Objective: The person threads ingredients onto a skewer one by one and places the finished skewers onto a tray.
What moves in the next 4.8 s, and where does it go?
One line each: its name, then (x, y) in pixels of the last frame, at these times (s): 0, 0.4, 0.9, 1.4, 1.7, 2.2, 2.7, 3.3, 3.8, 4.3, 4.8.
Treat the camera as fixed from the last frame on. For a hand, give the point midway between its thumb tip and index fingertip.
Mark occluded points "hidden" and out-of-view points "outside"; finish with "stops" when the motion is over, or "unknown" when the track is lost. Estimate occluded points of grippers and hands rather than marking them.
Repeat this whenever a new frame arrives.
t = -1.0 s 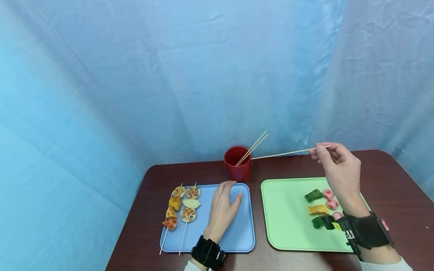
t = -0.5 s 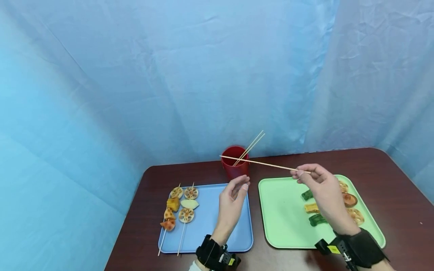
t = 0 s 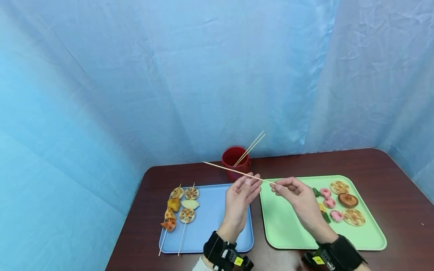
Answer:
bamboo skewer: (244, 174) (236, 176) (232, 177) (236, 185) (239, 188) (243, 194) (245, 195) (248, 197) (255, 200) (261, 203) (261, 203)
green pepper piece: (316, 193) (316, 193) (316, 193) (316, 193) (316, 193) (310, 195) (307, 190) (295, 176) (285, 169) (278, 170) (277, 172)
left hand: (253, 176) (251, 176) (247, 182) (246, 192) (246, 198) (246, 202) (247, 204) (249, 208) (254, 212) (257, 217) (258, 217)
right hand: (277, 184) (269, 187) (288, 179) (304, 177) (308, 182) (309, 190) (309, 186) (302, 175) (293, 169) (288, 169) (286, 171)

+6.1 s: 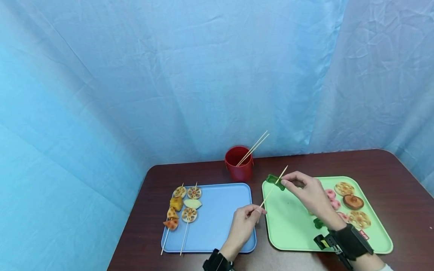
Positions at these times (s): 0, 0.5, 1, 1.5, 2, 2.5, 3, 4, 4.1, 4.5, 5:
green pepper piece: (275, 182) (270, 190) (266, 196) (262, 198) (259, 200) (257, 201) (256, 201) (255, 202) (255, 202) (257, 204) (258, 208)
yellow pepper piece: (319, 210) (319, 210) (319, 210) (319, 210) (319, 210) (319, 210) (316, 211) (309, 198) (309, 196) (302, 186) (292, 172)
left hand: (265, 210) (265, 206) (264, 205) (263, 204) (259, 205) (257, 206) (256, 207) (255, 208) (255, 208) (256, 210) (258, 213)
right hand: (283, 181) (277, 189) (272, 195) (271, 196) (295, 191) (315, 198) (318, 204) (313, 196) (312, 194) (306, 185) (301, 171)

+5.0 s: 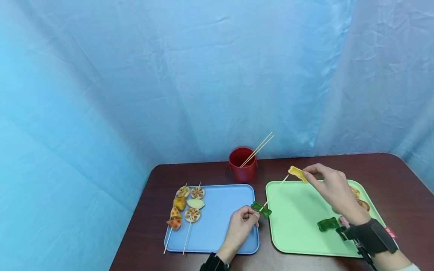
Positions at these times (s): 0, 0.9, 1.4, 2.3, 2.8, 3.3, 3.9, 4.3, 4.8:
yellow pepper piece: (298, 174) (290, 173) (286, 176) (279, 186) (272, 195) (268, 200) (266, 200) (264, 199) (263, 199)
right hand: (305, 173) (297, 171) (293, 174) (284, 185) (278, 193) (274, 198) (291, 193) (307, 199) (321, 212)

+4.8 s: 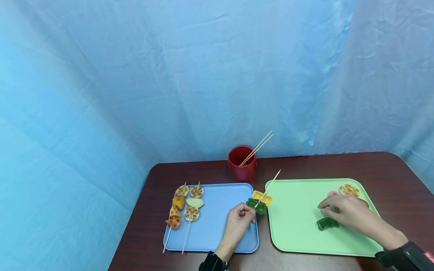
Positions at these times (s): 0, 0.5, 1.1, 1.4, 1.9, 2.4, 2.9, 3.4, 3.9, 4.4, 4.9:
bamboo skewer: (260, 199) (259, 199) (259, 199) (259, 199) (260, 199) (262, 201) (266, 203) stops
green pepper piece: (328, 224) (326, 223) (323, 221) (316, 211) (307, 196) (300, 185) (295, 176) (291, 174) (289, 175) (286, 178) (285, 179)
right hand: (320, 211) (325, 216) (324, 218) (319, 208) (311, 194) (305, 184) (302, 174) (298, 172) (296, 172) (294, 176) (293, 177)

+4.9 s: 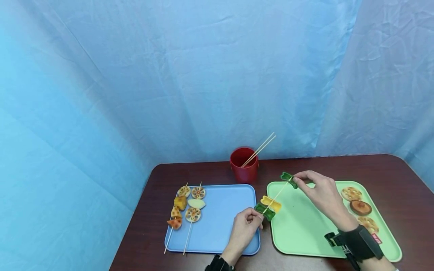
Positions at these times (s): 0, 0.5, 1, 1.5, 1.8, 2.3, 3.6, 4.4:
bamboo skewer: (271, 205) (270, 205) (270, 204) (268, 204) (260, 199) (247, 200) (209, 214) (208, 218)
green pepper piece: (265, 212) (265, 211) (266, 210) (264, 210) (256, 206) (244, 205) (210, 212) (210, 215)
yellow pepper piece: (271, 204) (272, 203) (272, 203) (269, 202) (262, 198) (249, 197) (212, 204) (210, 206)
green pepper piece: (289, 180) (285, 184) (279, 191) (275, 194) (269, 190) (254, 188) (214, 196) (212, 199)
left hand: (264, 217) (265, 217) (265, 216) (263, 215) (256, 211) (243, 209) (210, 219) (209, 220)
right hand: (295, 179) (291, 184) (285, 190) (281, 192) (288, 189) (294, 189) (293, 191) (292, 192)

